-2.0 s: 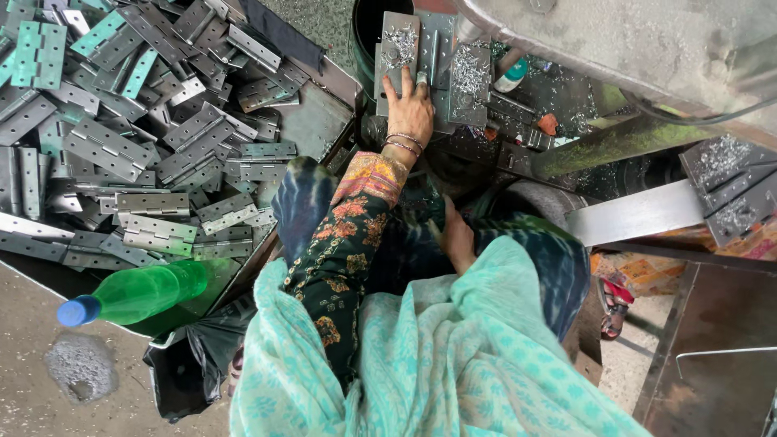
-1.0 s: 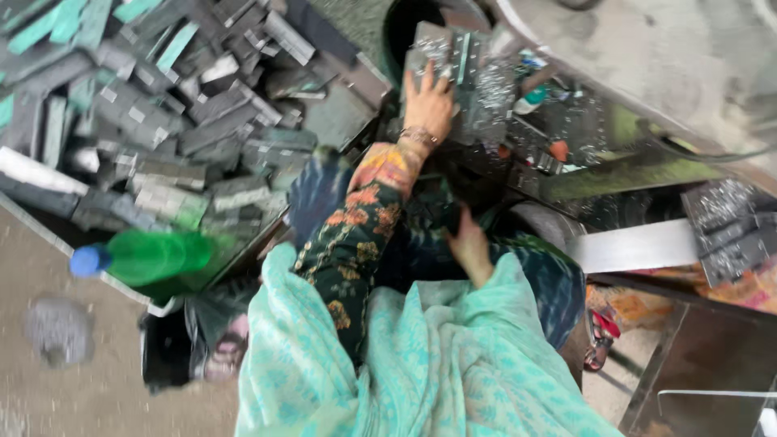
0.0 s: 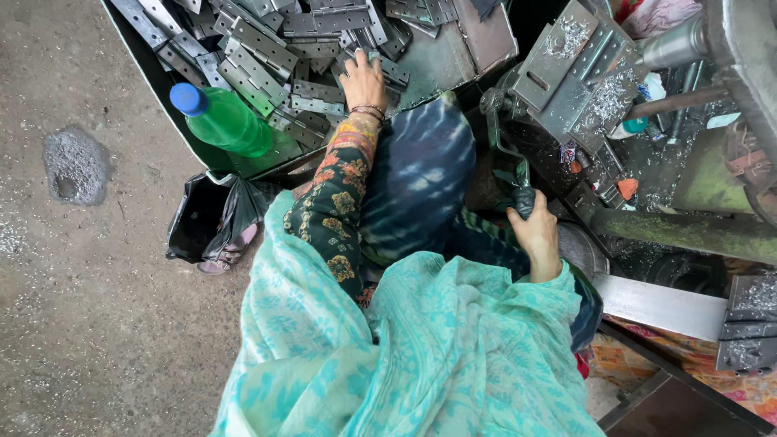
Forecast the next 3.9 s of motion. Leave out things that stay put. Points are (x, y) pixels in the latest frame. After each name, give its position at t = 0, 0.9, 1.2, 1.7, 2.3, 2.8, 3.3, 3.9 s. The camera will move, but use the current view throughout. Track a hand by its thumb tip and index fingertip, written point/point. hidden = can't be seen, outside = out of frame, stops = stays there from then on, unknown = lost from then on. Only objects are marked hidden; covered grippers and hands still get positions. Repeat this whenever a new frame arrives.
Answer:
metal crank handle with dark grip: (523, 199) (522, 202) (520, 202) (520, 208) (521, 211) (493, 214) stops
steel butt hinge: (386, 75) (397, 80) (398, 79) (539, 87) (573, 97) (588, 74) (582, 71) (581, 78)
left hand: (374, 76)/(373, 63) (389, 96)/(402, 73) (393, 92)/(403, 73) (540, 87)/(552, 61) (537, 140)/(553, 130) (552, 128)/(565, 117) (553, 116)/(550, 104) (554, 107)/(550, 101)
right hand: (510, 209)/(535, 188) (507, 210)/(531, 189) (506, 213)/(529, 193) (502, 218)/(533, 196) (502, 221)/(533, 202) (481, 217)/(511, 203) (486, 219)/(515, 205) (484, 222)/(511, 211)

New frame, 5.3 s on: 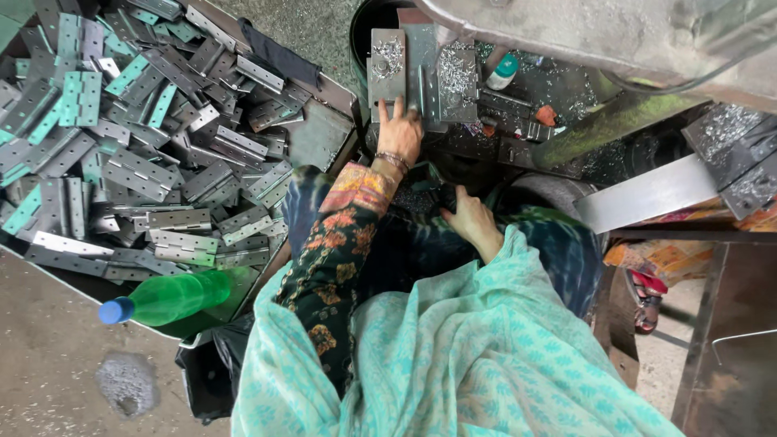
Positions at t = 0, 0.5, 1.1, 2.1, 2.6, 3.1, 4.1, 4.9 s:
steel butt hinge: hidden (430, 108) (453, 111) (428, 61) (441, 59) (427, 69) (428, 74) (428, 66)
left hand: (415, 131)/(413, 122) (419, 133)/(419, 121) (420, 108)/(421, 87) (426, 100)/(422, 93) (440, 95)/(434, 81) (431, 102)/(423, 90) (427, 104)/(422, 100) (429, 101)/(421, 92)
right hand: (442, 210)/(459, 189) (439, 208)/(457, 186) (462, 125)/(471, 119) (451, 201)/(471, 167) (451, 210)/(471, 186) (447, 211)/(464, 183) (438, 217)/(457, 192) (435, 214)/(452, 191)

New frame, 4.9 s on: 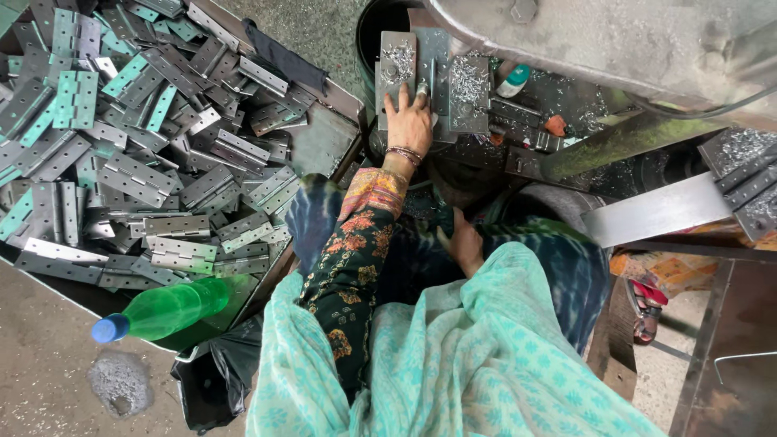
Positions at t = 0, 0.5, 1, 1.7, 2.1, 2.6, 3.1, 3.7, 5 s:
metal crank handle with dark grip: (444, 221) (443, 222) (454, 218) (461, 202) (460, 200) (457, 201) (453, 208) (451, 207) (447, 218)
steel butt hinge: (432, 80) (432, 66) (435, 64) (431, 65) (428, 66) (428, 66) (428, 66) hidden hidden
steel butt hinge: hidden hidden hidden hidden hidden (272, 166) (355, 125) (431, 72) (431, 45)
left hand: (433, 115)/(425, 105) (426, 103)/(424, 96) (439, 113)/(426, 104) (355, 123)/(345, 107) (278, 193)/(271, 181) (264, 185)/(261, 163) (346, 115)/(319, 84) (433, 142)/(438, 120) (429, 111)/(426, 106)
right hand: (438, 229)/(455, 205) (437, 232)/(456, 209) (449, 233)/(467, 211) (454, 218)/(472, 195) (451, 214)/(468, 191) (449, 216)/(466, 193) (446, 223)/(462, 203) (446, 223)/(463, 194) (437, 226)/(458, 201)

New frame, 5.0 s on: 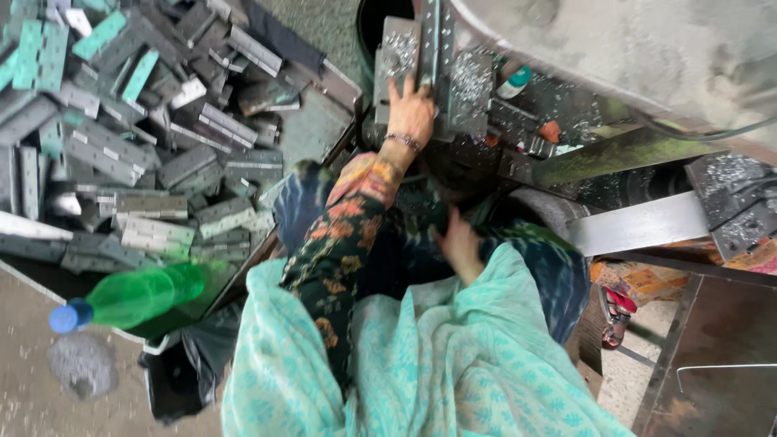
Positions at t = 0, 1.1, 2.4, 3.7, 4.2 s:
metal crank handle with dark grip: (439, 220) (444, 212) (454, 214) hidden hidden
steel butt hinge: hidden hidden (443, 117) (462, 169) (444, 147)
left hand: (430, 110)/(426, 105) (428, 105)/(424, 88) (424, 155)/(426, 139) (444, 154)/(442, 142) (405, 133)/(403, 114)
right hand: (429, 227)/(451, 204) (436, 223)/(457, 200) (447, 227)/(467, 203) (465, 187)/(480, 167) (462, 166)/(460, 146)

